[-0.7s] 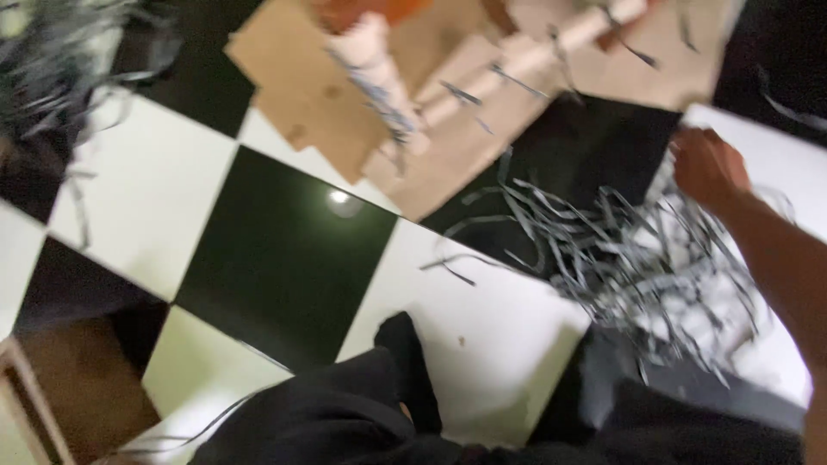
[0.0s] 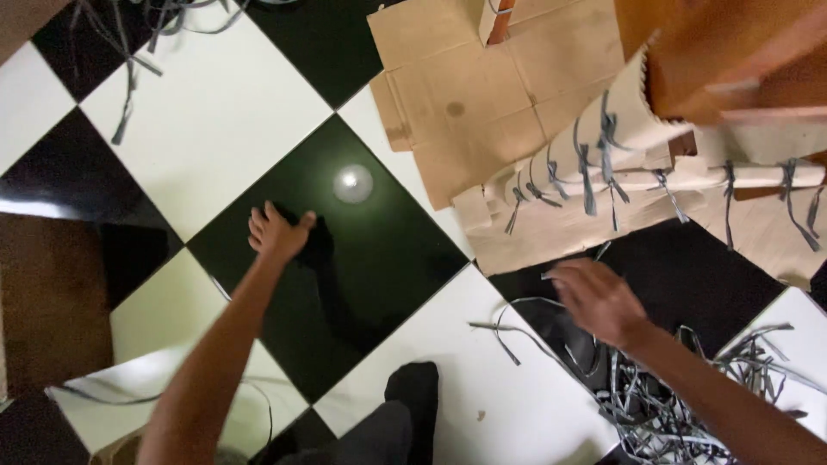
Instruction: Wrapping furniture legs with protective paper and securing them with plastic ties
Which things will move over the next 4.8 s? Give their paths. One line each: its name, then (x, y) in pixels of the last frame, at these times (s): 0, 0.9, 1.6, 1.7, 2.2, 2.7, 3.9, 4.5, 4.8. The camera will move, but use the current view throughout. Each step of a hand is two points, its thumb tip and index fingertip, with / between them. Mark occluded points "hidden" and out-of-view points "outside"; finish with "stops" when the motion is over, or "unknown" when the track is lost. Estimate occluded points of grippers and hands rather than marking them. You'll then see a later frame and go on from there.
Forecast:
corrugated paper strip: hidden outside outside outside (298, 28) (360, 153) outside (795, 216) (752, 223)
wooden table: (724, 71) (724, 71) (724, 71) (724, 71) (724, 71) (724, 71) outside outside outside
left hand: (312, 214)/(266, 203) (378, 126)/(300, 108) (379, 145)/(304, 128) (376, 149)/(302, 133) (339, 153)/(300, 128) (364, 136)/(345, 133) (435, 159)/(378, 126) (433, 143)/(370, 92) (369, 96)/(344, 95)
right hand: (564, 279)/(556, 276) outside outside outside (359, 187)/(354, 150) (403, 225)/(392, 193) outside outside outside/(801, 101)

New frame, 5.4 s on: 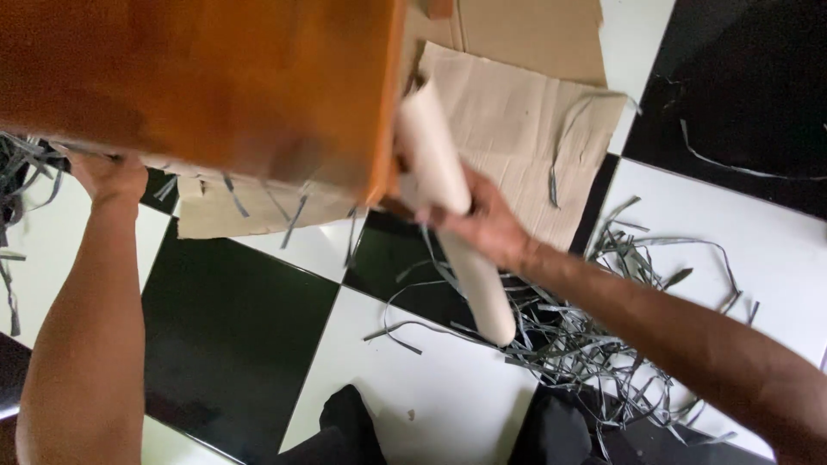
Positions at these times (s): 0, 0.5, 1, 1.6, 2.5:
corrugated paper strip: (452, 207) (491, 212) (534, 136) (438, 198) (440, 184)
wooden table: (220, 84) (172, 136) (158, 163) (109, 161) (300, 98)
pale brown paper sheet: (517, 149) (517, 149) (470, 206) (398, 284) (372, 313)
left hand: (135, 148)/(77, 131) (274, 254)/(237, 220) (328, 274)/(331, 247) (279, 224)/(294, 217) (332, 240)/(317, 198)
right hand: (423, 222)/(423, 165) (454, 177)/(457, 161) (523, 161)/(550, 138) (456, 222)/(461, 192) (470, 215)/(423, 163)

